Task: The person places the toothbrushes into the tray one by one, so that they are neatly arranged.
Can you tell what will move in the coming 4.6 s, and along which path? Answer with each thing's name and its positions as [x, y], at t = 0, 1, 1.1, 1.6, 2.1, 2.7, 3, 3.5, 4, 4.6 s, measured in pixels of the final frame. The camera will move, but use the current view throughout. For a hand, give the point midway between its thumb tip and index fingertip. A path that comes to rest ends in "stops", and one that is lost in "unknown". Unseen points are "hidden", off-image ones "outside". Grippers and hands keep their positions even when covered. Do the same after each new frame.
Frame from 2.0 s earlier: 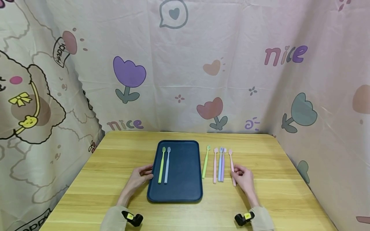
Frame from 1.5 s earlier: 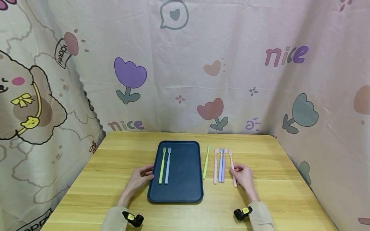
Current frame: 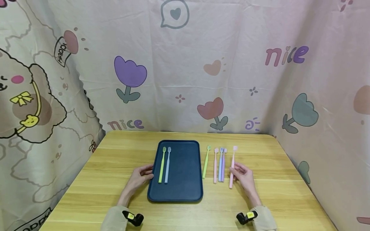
pink toothbrush: [232, 167] [219, 162] [218, 162] [205, 159] [192, 161] [182, 162] [178, 162] [176, 164] stops
right hand: [229, 167] [216, 162] [214, 162] [201, 161] [188, 162] [177, 162] [173, 163] [170, 164] stops

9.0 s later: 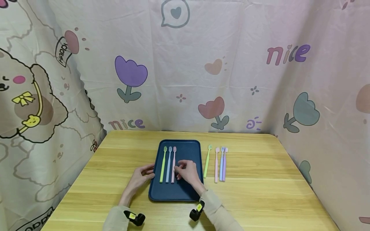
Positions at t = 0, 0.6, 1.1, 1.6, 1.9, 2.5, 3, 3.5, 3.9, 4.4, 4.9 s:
right hand: [171, 166] [180, 164] [193, 161] [204, 162] [213, 163] [229, 163] [227, 166] [226, 167] [224, 167] [223, 168] [225, 170]

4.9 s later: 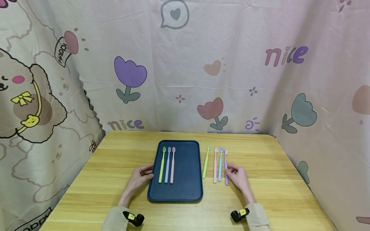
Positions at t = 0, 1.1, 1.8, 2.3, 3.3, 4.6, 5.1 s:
purple toothbrush: [225, 167] [226, 168] [228, 168] [228, 168] [222, 163] [198, 162] [191, 162]
right hand: [224, 170] [224, 172] [225, 171] [225, 170] [218, 165] [193, 165] [185, 164]

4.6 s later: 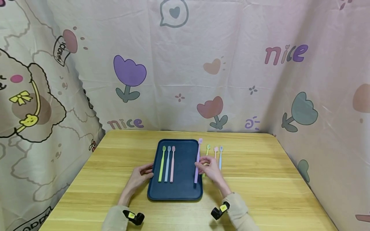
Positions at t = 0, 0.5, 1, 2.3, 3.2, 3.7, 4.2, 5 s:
purple toothbrush: [198, 161] [190, 161] [184, 162] [179, 164] stops
right hand: [193, 164] [185, 163] [179, 164] [174, 166] stops

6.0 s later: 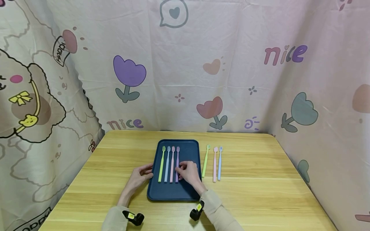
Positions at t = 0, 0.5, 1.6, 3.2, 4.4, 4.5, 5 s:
right hand: [173, 168] [176, 167] [199, 164] [218, 166] stops

